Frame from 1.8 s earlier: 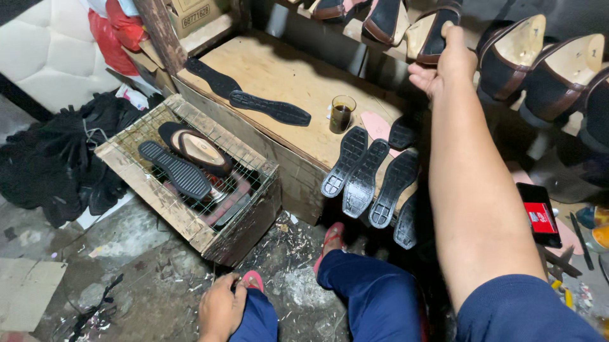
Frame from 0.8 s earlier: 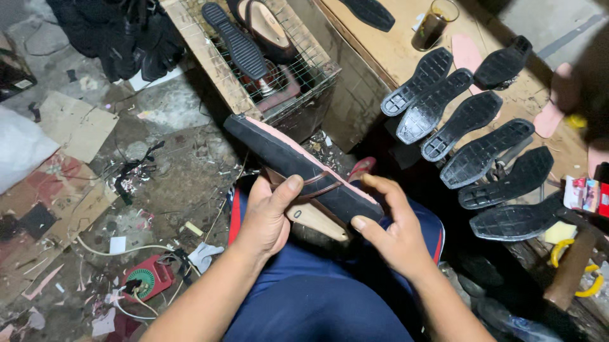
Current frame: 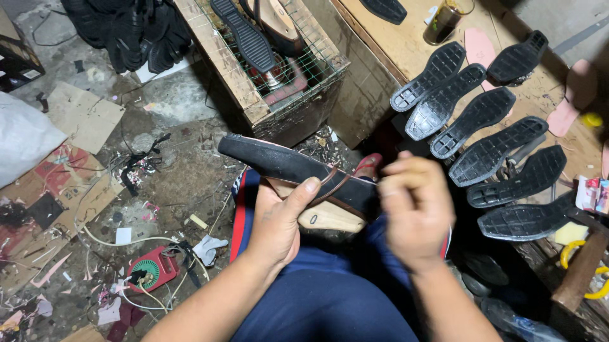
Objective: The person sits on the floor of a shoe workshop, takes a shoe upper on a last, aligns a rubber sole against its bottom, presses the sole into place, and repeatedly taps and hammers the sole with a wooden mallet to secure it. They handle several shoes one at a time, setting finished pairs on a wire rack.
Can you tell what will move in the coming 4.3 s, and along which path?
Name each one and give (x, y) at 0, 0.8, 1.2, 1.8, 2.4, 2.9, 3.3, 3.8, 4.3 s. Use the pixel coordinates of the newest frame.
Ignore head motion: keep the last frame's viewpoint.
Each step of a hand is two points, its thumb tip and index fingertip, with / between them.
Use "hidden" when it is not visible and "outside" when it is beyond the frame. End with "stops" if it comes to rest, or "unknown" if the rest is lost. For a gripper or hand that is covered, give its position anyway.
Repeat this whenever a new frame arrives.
black shoe with brown strap on wooden last: (303, 182) (291, 185) (299, 193) (289, 176) (282, 173) (286, 176) (278, 171) (286, 173) (279, 174)
left hand: (313, 184)/(306, 159) (335, 210)/(328, 184) (337, 211)/(294, 159) (282, 173)/(289, 158) (319, 199)/(316, 177) (307, 195)/(305, 174) (265, 162)/(279, 151) (287, 164)/(293, 154) (289, 175)/(287, 158)
right hand: (388, 184)/(388, 187) (345, 198)/(360, 182) (348, 198)/(362, 194) (513, 151)/(530, 154) (348, 191)/(360, 178) (385, 178)/(397, 178) (422, 171)/(428, 167) (340, 196)/(347, 188) (353, 185)/(362, 179)

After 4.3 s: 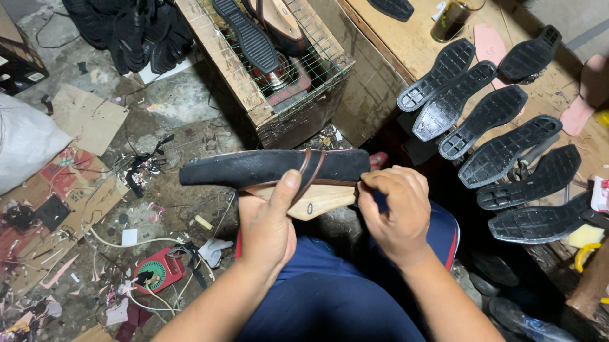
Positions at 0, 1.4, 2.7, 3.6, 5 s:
black shoe with brown strap on wooden last: (284, 178) (288, 181) (298, 179) (303, 181) (322, 182)
left hand: (294, 178)/(292, 161) (305, 184)/(296, 165) (301, 175)/(307, 161) (306, 177)/(322, 165) (329, 201)/(307, 148)
right hand: (360, 187)/(369, 182) (365, 192)/(375, 190) (356, 208)/(360, 182) (344, 223)/(345, 194) (370, 235)/(353, 208)

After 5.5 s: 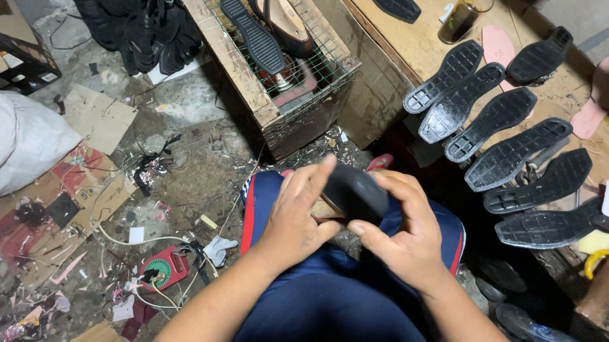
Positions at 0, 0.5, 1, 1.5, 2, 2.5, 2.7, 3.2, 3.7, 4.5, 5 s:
black shoe with brown strap on wooden last: (350, 194) (333, 170) (307, 175) (328, 183) (336, 191) (316, 182) (315, 186) (310, 189) (317, 175) (295, 142) (292, 132)
left hand: (340, 222)/(332, 154) (289, 196)/(296, 146) (300, 187)/(298, 160) (342, 223)/(333, 184) (330, 223)/(322, 164) (293, 210)/(321, 166) (295, 215)/(325, 170) (296, 214)/(327, 182) (312, 209)/(343, 191) (314, 168)/(285, 131) (333, 191)/(259, 147)
right hand: (354, 227)/(375, 183) (376, 217)/(400, 191) (359, 237)/(376, 217) (351, 213)/(371, 186) (369, 222)/(382, 204) (373, 205)/(380, 200) (375, 204)/(383, 206) (606, 135)/(584, 139) (372, 210)/(357, 192) (345, 232)/(347, 209) (338, 221)/(345, 218)

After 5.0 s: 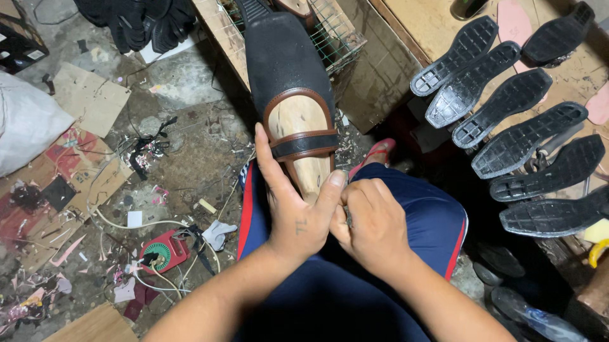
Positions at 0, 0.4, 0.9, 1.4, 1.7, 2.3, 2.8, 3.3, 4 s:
black shoe with brown strap on wooden last: (293, 114) (272, 126) (303, 157) (311, 166) (322, 170) (344, 162) (341, 168) (336, 182) (364, 194)
left hand: (337, 178)/(258, 130) (283, 157)/(259, 122) (283, 181)/(307, 162) (294, 190)/(320, 171) (309, 208)/(324, 168) (332, 228)/(303, 153) (330, 230)/(304, 156) (320, 232)/(314, 164) (318, 245)/(331, 176)
right hand: (340, 208)/(348, 205) (563, 133)/(566, 133) (404, 180)/(399, 173) (355, 200)/(360, 185) (367, 184)/(369, 172) (379, 171)/(386, 163) (416, 164)/(412, 166) (472, 169)/(479, 162) (434, 174)/(428, 158)

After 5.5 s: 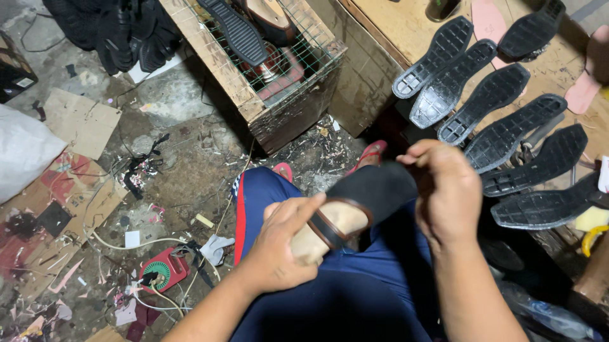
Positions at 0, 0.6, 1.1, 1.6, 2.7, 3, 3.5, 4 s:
black shoe with brown strap on wooden last: (354, 209) (311, 171) (296, 181) (332, 192) (344, 190) (337, 185) (345, 180) (333, 182)
black ribbed rubber sole: (234, 27) (234, 27) (234, 27) (234, 27) (219, 14) outside (225, 185) (229, 198)
left hand: (312, 264)/(320, 196) (286, 203)/(282, 153) (277, 177)/(272, 146) (302, 183)/(323, 156) (250, 54)/(241, 59) outside/(116, 5) (176, 162)/(195, 163) (191, 178)/(212, 177)
right hand: (434, 154)/(415, 158) (341, 243)/(337, 206) (340, 245)/(352, 202) (386, 221)/(341, 209) (374, 208)/(353, 192) (362, 202)/(346, 185) (373, 197)/(352, 188) (361, 198)/(344, 189)

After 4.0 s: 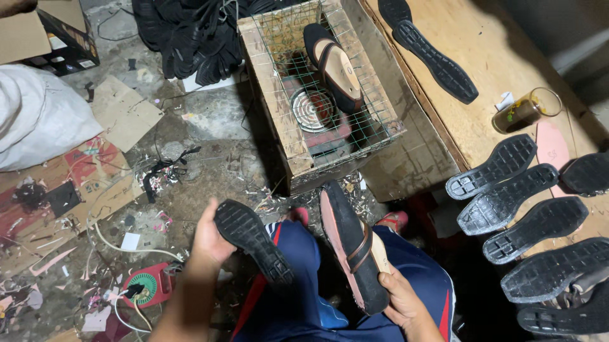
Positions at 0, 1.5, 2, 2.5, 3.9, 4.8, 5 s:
black shoe with brown strap on wooden last: (355, 247) (409, 258) (406, 261) (406, 258) (405, 77) (402, 90) (399, 94)
black ribbed rubber sole: (253, 240) (301, 118) stops
left hand: (216, 202)/(237, 206) (300, 139)/(283, 117) (305, 135)/(289, 108) (289, 130)/(288, 114) (260, 132)/(282, 121) (302, 133)/(295, 111) (305, 137)/(294, 112)
right hand: (383, 274)/(363, 256) (437, 282)/(415, 261) (434, 286)/(417, 266) (433, 284)/(411, 265) (394, 122)/(422, 103) (402, 127)/(421, 105) (401, 131)/(422, 107)

